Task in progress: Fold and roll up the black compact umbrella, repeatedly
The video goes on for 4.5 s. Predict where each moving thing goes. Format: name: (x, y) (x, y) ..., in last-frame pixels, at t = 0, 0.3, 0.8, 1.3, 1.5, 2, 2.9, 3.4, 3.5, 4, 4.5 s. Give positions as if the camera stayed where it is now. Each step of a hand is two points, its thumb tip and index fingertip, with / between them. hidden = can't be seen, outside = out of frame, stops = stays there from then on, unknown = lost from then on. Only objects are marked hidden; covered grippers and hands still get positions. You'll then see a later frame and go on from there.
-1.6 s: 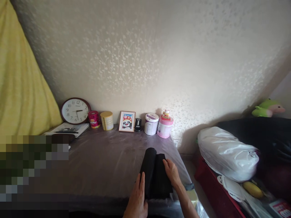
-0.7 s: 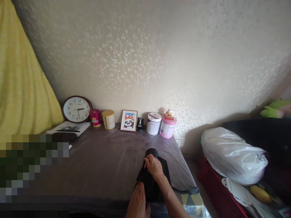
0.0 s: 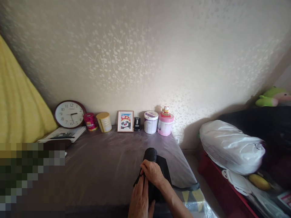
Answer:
left hand: (148, 200)/(146, 179) (146, 200)/(146, 178) (146, 201)/(144, 178) (145, 204)/(144, 177) (142, 206)/(143, 177) (143, 209)/(143, 178) (142, 204)/(141, 177) (143, 201)/(145, 178) (144, 201)/(145, 179) (141, 208)/(144, 178) (139, 207)/(142, 177)
right hand: (143, 165)/(141, 169) (144, 170)/(141, 173) (148, 153)/(144, 155) (170, 160)/(167, 162) (166, 163)/(165, 164) (156, 159)/(155, 157) (145, 164)/(143, 165) (145, 167)/(141, 168) (145, 170)/(141, 170) (146, 158)/(141, 160) (150, 165)/(146, 161)

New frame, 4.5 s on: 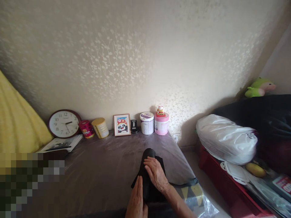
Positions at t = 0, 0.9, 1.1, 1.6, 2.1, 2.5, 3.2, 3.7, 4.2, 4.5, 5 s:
left hand: (140, 208)/(141, 179) (136, 200)/(138, 174) (138, 197)/(136, 172) (138, 189)/(137, 171) (141, 198)/(135, 176) (142, 199)/(136, 177) (140, 200)/(136, 182) (140, 199)/(137, 176) (140, 199)/(137, 178) (139, 203)/(137, 179) (139, 200)/(137, 179)
right hand: (147, 165)/(143, 162) (151, 159)/(148, 156) (157, 158)/(154, 156) (162, 156)/(160, 154) (164, 163)/(164, 163) (154, 159)/(153, 159) (139, 162)/(137, 165) (138, 162)/(136, 165) (137, 165)/(133, 167) (139, 156)/(135, 158) (161, 153)/(158, 152)

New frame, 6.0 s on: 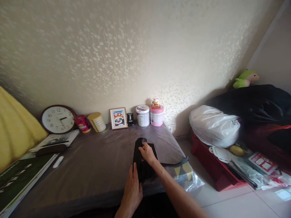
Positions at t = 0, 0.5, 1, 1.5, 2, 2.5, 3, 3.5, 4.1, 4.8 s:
left hand: (137, 183)/(135, 164) (138, 181)/(133, 163) (138, 180)/(133, 162) (140, 176)/(135, 162) (139, 178)/(135, 163) (139, 176)/(135, 162) (139, 177)/(134, 163) (140, 177)/(134, 163) (139, 177)/(136, 165) (138, 180)/(135, 164)
right hand: (140, 148)/(140, 144) (136, 150)/(136, 149) (133, 154)/(132, 157) (134, 156)/(131, 158) (136, 146)/(133, 146) (156, 142)/(154, 141) (150, 148)/(151, 144) (142, 148)/(143, 143) (144, 146)/(142, 145) (148, 145)/(145, 142)

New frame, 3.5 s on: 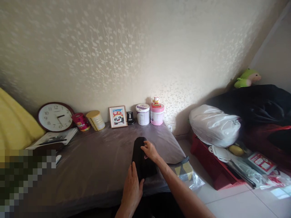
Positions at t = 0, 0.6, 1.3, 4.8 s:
right hand: (142, 147)/(142, 142) (144, 146)/(141, 144) (148, 145)/(145, 141) (144, 150)/(145, 146)

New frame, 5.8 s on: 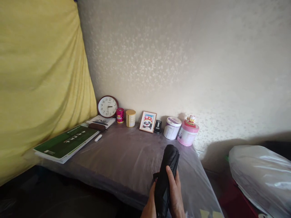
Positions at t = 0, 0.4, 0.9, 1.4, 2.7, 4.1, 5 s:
left hand: (164, 208)/(158, 180) outside/(157, 179) outside/(162, 182) outside/(158, 180) (150, 200)/(157, 177) (151, 199)/(152, 180) (145, 206)/(152, 182)
right hand: (167, 168)/(167, 164) (170, 168)/(166, 167) (169, 170)/(166, 168) (167, 171)/(165, 170) (167, 181)/(163, 182) (159, 181)/(154, 173) (176, 191)/(169, 185)

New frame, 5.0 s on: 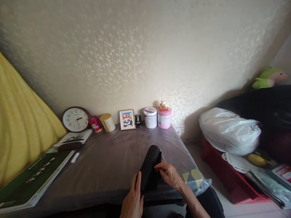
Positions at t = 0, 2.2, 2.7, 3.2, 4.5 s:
black compact umbrella: (150, 168) hidden (157, 162) (161, 165) (161, 168)

